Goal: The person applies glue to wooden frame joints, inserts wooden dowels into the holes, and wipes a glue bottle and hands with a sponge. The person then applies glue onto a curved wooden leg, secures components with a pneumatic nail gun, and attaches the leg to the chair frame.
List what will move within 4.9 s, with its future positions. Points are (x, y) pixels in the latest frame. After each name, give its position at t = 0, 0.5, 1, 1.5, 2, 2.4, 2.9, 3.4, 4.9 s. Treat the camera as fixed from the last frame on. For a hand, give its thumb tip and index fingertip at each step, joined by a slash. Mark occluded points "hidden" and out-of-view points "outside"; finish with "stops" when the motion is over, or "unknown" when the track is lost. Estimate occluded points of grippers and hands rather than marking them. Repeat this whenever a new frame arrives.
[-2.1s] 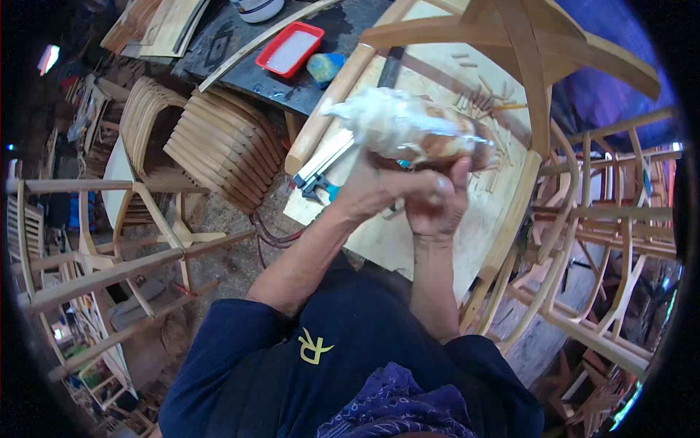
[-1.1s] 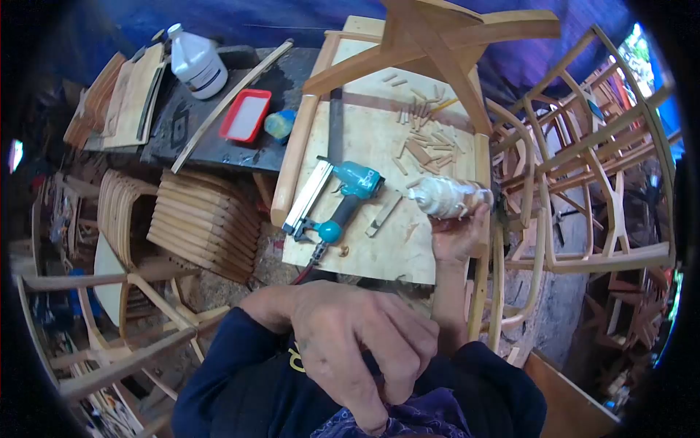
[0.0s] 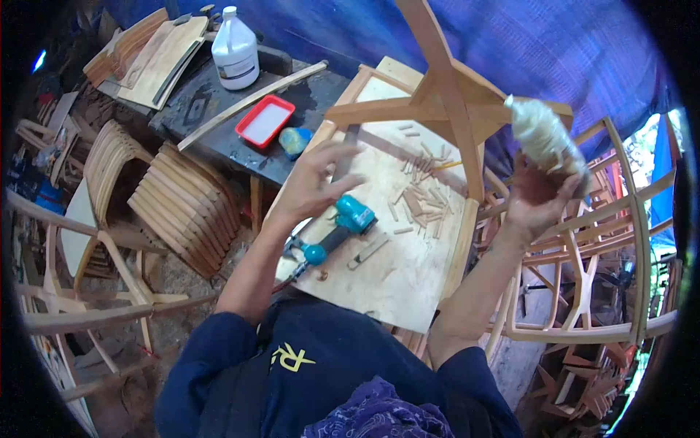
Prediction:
glue squeeze bottle: (547, 140) outside outside outside outside outside outside outside outside
left hand: (358, 182)/(358, 154) (307, 180)/(304, 160) stops
right hand: (579, 182)/(570, 153) outside outside outside outside outside outside outside outside

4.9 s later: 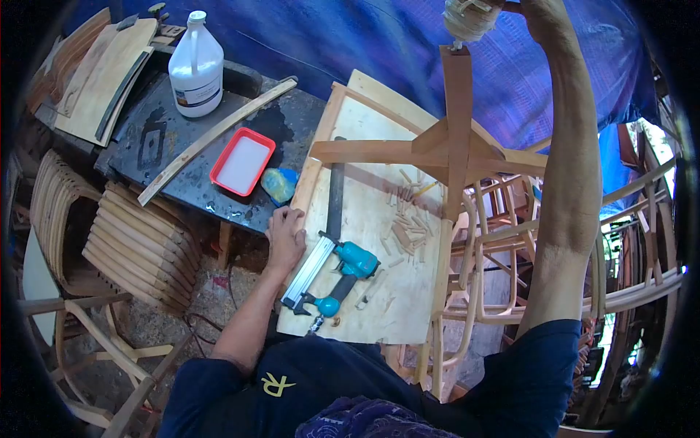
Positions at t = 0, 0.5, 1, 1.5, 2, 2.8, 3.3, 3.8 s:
glue squeeze bottle: (472, 15) (472, 16) (466, 14) (455, 18) (474, 10) (485, 17) (466, 15) (456, 15)
left hand: (301, 234)/(301, 213) (301, 234)/(301, 214) (301, 234)/(301, 214) (301, 234)/(301, 214) (301, 235)/(300, 214) outside outside outside

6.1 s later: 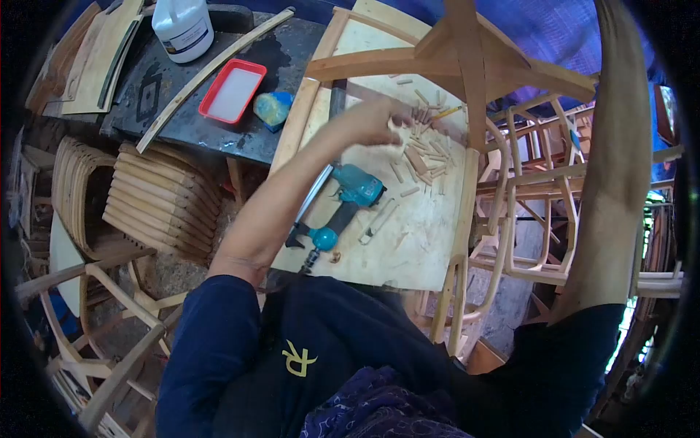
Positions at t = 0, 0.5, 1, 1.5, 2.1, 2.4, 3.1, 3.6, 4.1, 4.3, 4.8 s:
glue squeeze bottle: hidden (531, 154) (487, 179) (486, 182) (481, 182) (481, 178) (475, 174) (489, 180) (503, 170) (504, 170) (534, 182)
left hand: (395, 152)/(408, 138) (398, 176)/(398, 171) outside outside outside outside outside outside (482, 194)/(498, 131) (496, 205)/(509, 139) (525, 207)/(535, 146)

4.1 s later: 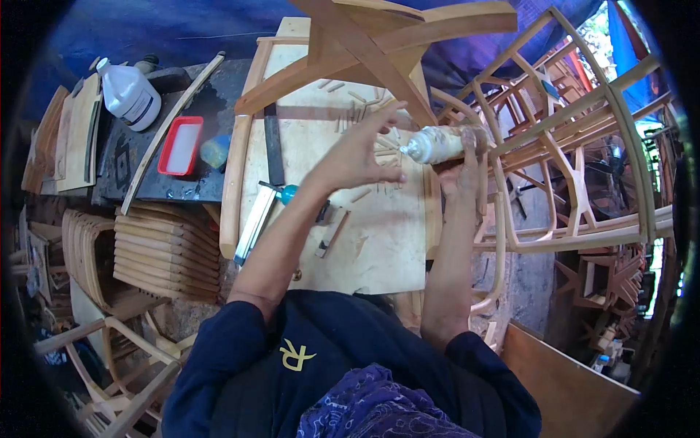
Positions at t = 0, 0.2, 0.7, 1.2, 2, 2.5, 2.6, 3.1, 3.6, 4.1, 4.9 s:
glue squeeze bottle: (446, 143) (449, 143) (485, 146) (519, 162) (507, 137) (516, 111) (527, 106) (590, 46) (562, 27) stops
left hand: (405, 178)/(403, 103) (435, 186)/(424, 108) (474, 178)/(458, 104) (473, 201)/(470, 119) (477, 161)/(495, 103) (491, 132)/(527, 78) (485, 128)/(517, 66) (361, 176)/(340, 121) (345, 188)/(322, 148) stops
right hand: (468, 133)/(460, 129) (475, 134)/(459, 130) (509, 150)/(495, 131) (532, 189)/(523, 132) (507, 151)/(511, 125) (520, 123)/(525, 97) (533, 122)/(537, 95) (595, 59)/(598, 47) (567, 35)/(570, 25) stops

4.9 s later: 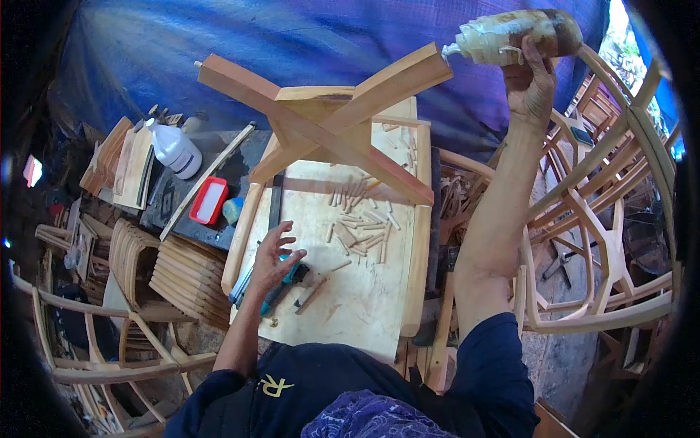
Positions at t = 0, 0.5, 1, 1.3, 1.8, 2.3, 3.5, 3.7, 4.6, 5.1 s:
glue squeeze bottle: (517, 37) (518, 49) (508, 86) (472, 170) (481, 190) (482, 194) (482, 189) (488, 192) (480, 23) (449, 18)
small wooden dowel: hidden hidden hidden hidden (330, 197) (461, 42) (452, 56) (449, 58) (451, 53) (451, 53)
left hand: (304, 255)/(291, 223) (301, 253)/(287, 223) (303, 240)/(302, 223) (331, 229)/(325, 228) (329, 202)/(326, 201) (461, 26)/(465, 28) (475, 53)/(466, 46) (470, 58)/(465, 48) (298, 196)/(299, 158) (276, 214)/(277, 186)
right hand: (526, 43)/(533, 29) (527, 56)/(534, 40) (531, 88)/(533, 75) (492, 174)/(493, 159) (493, 194)/(492, 181) (489, 199)/(494, 185) (494, 197)/(494, 181) (501, 197)/(504, 185) outside outside

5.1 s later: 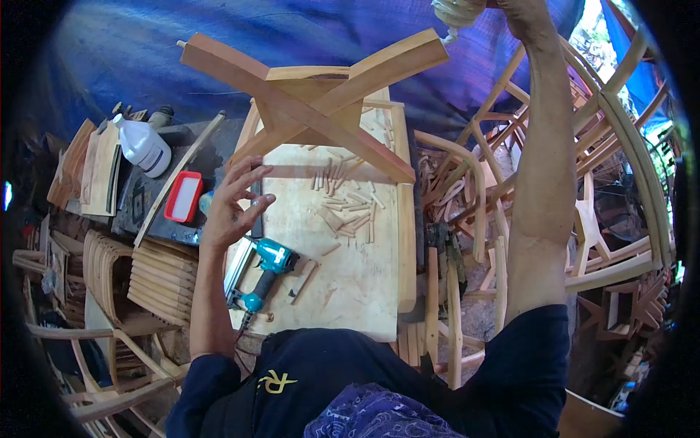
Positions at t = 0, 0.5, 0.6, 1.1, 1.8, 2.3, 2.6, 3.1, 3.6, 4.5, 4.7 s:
glue squeeze bottle: (460, 10) outside outside outside (184, 16) (274, 166) (271, 202) (286, 191) stops
left hand: (272, 200)/(271, 170) (264, 211)/(260, 179) (255, 215)/(251, 184) (188, 245)/(182, 224) (190, 237)/(183, 214) (245, 238)/(235, 204) (263, 226)/(253, 205) (280, 207)/(264, 184) (275, 217)/(260, 181) (169, 226)/(150, 214) (169, 219)/(148, 205)
right hand: outside outside outside outside outside (290, 162)/(291, 151) (287, 196)/(280, 190) (314, 189)/(301, 208) (320, 199)/(322, 200) (181, 206)/(180, 204) (178, 203)/(180, 201)

